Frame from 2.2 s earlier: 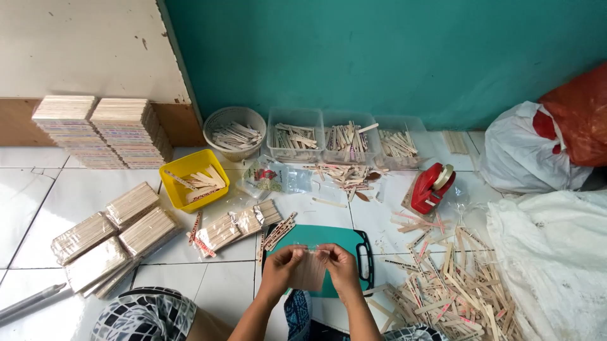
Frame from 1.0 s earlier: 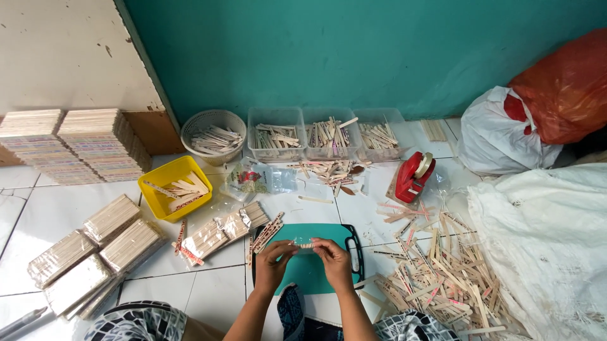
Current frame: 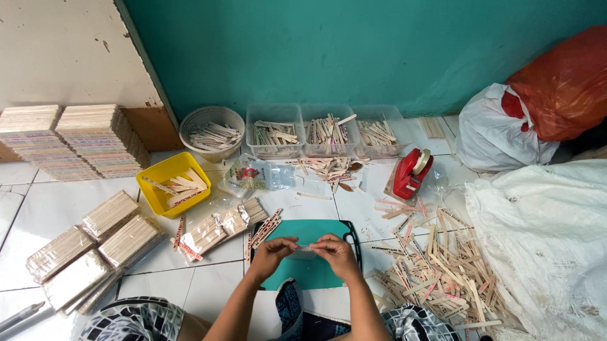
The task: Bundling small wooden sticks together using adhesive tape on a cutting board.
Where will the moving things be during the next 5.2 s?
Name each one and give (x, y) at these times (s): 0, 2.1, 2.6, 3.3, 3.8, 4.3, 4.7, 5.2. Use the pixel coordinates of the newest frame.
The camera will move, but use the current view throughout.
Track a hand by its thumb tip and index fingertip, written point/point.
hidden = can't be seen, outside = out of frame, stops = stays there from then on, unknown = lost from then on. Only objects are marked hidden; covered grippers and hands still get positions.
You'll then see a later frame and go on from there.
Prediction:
piece of clear adhesive tape: hidden (412, 178) (412, 184) (359, 218) (303, 241) hidden hidden hidden
right hand: (314, 251)/(311, 247) (415, 179)/(412, 179) (408, 187)/(410, 191) (362, 219)/(358, 214) (308, 239)/(302, 248) (308, 243)/(306, 252) (310, 245)/(304, 248) (315, 245)/(306, 248)

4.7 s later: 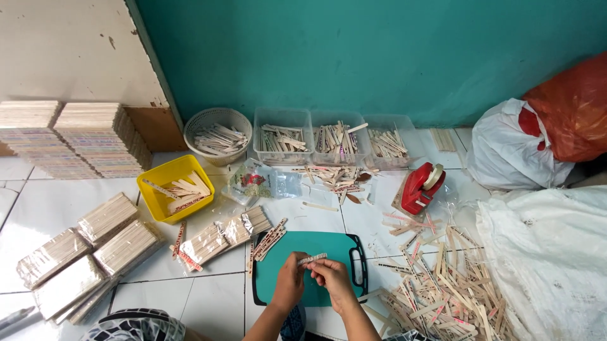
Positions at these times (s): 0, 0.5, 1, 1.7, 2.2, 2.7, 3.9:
plastic-wrapped pack of wooden sticks: (312, 260) (312, 261) (311, 260) (311, 259) (310, 259) (305, 256) (301, 278)
right hand: (313, 265)/(307, 268) (318, 264)/(308, 267) (312, 268)/(308, 257) (309, 262)/(318, 242) (308, 264)/(332, 240) (312, 267)/(314, 249) (311, 266)/(306, 265)

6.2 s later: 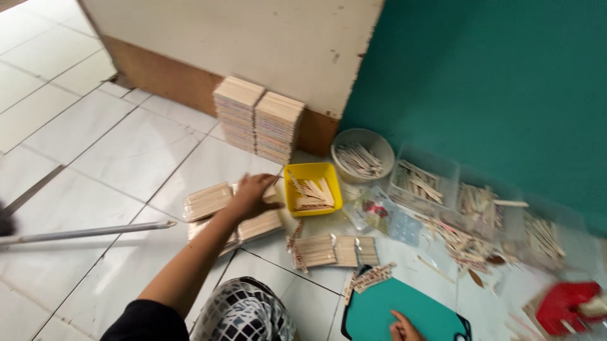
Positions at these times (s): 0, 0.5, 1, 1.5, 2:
plastic-wrapped pack of wooden sticks: (345, 251) (345, 251) (374, 252) (408, 323) (408, 333)
left hand: (282, 207)/(278, 176) (335, 272)/(352, 234) (382, 274)/(371, 225) (403, 304)/(407, 302) (407, 307)/(408, 308)
right hand: (391, 327)/(392, 311) (393, 336)/(391, 316) (397, 331)/(400, 312) (400, 332)/(399, 319) (411, 334)/(407, 323)

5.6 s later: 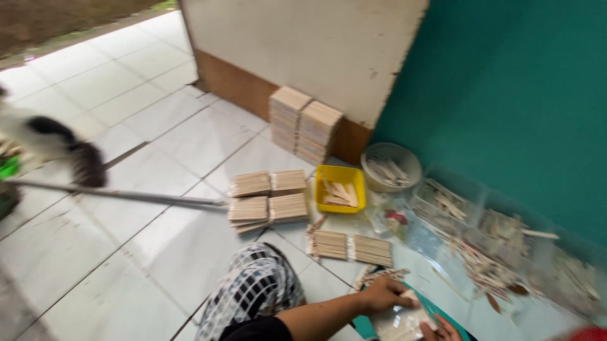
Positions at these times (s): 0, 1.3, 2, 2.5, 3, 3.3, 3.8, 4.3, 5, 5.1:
plastic-wrapped pack of wooden sticks: (400, 320) (383, 274) (338, 222) (361, 237) (372, 244) (367, 237) (364, 235) (365, 237) (380, 251) (380, 252)
printed wooden stick: hidden hidden hidden (432, 296) (429, 312) (423, 306) (442, 318) (454, 328) (415, 302) (415, 299)
left hand: (414, 305)/(411, 305) (391, 273)/(390, 274) (348, 221)/(348, 222) (362, 231)/(363, 240) (370, 257)/(374, 255) (366, 251)/(365, 249) (364, 247)/(363, 247) (364, 248)/(365, 248) (375, 262)/(373, 260) (375, 263)/(373, 261)
right hand: (423, 328)/(436, 316) (406, 311)/(405, 303) (363, 280)/(359, 280) (421, 297)/(422, 294) (432, 332)/(433, 311) (422, 326)/(426, 305) (420, 326)/(431, 305) (425, 324)/(432, 319) (423, 314)/(422, 307) (425, 313)/(422, 305)

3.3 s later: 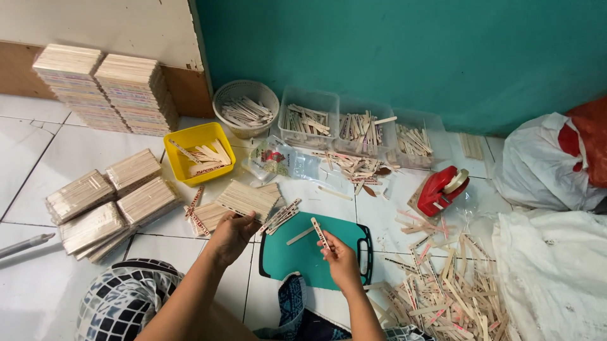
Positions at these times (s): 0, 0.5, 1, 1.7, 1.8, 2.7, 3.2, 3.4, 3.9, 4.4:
plastic-wrapped pack of wooden sticks: (247, 201) (243, 200) (244, 201) (265, 207) (265, 208) (268, 210) (281, 217) (281, 218) (287, 221) (295, 225)
printed wooden stick: (321, 235) (336, 238) (345, 244) (308, 240) (306, 238) (303, 241) (298, 246) (297, 247) (294, 251) hidden
left hand: (250, 215)/(248, 214) (247, 212)/(247, 211) (248, 213)/(249, 212) (263, 221)/(261, 219) (264, 221)/(263, 220) (266, 222)/(265, 219) (287, 235)/(285, 224) (288, 237)/(285, 225) (282, 227)/(287, 223) (294, 241)/(298, 236)
right hand: (324, 253)/(323, 233) (321, 254)/(326, 232) (323, 253)/(327, 246) (316, 248)/(315, 242) (317, 247)/(314, 240) (314, 247)/(312, 244) (298, 250)/(299, 237) (297, 256)/(308, 225) (299, 266)/(307, 234) (291, 256)/(311, 230)

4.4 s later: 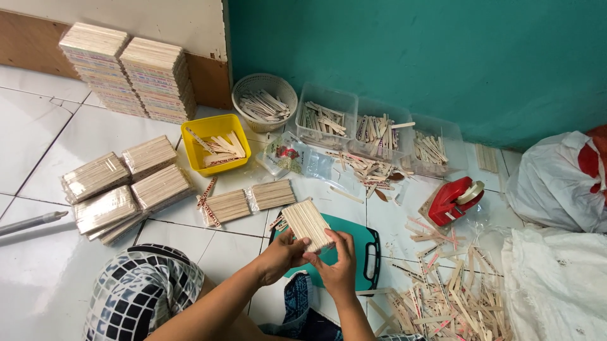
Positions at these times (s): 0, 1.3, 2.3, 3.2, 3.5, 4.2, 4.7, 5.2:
plastic-wrapped pack of wooden sticks: (308, 224) (254, 182) (251, 183) (250, 180) (248, 182) (256, 184) (272, 196) (282, 211)
printed wooden stick: hidden (302, 231) (314, 238) (314, 238) (314, 238) (314, 238) hidden hidden
printed wooden stick: hidden hidden (288, 211) (288, 211) (288, 211) (296, 217) (305, 241) (310, 238)
left hand: (306, 241)/(310, 236) (259, 194)/(256, 189) (258, 197)/(254, 191) (261, 197)/(252, 186) (247, 192)/(245, 187) (266, 198)/(259, 189) (278, 215)/(272, 196) (291, 224)/(286, 213)
right hand: (302, 255)/(324, 231) (309, 226)/(308, 224) (335, 240)/(338, 235) (274, 236)/(269, 222) (265, 238)/(275, 230) (281, 240)/(276, 235) (309, 250)/(306, 235) (307, 248)/(308, 226)

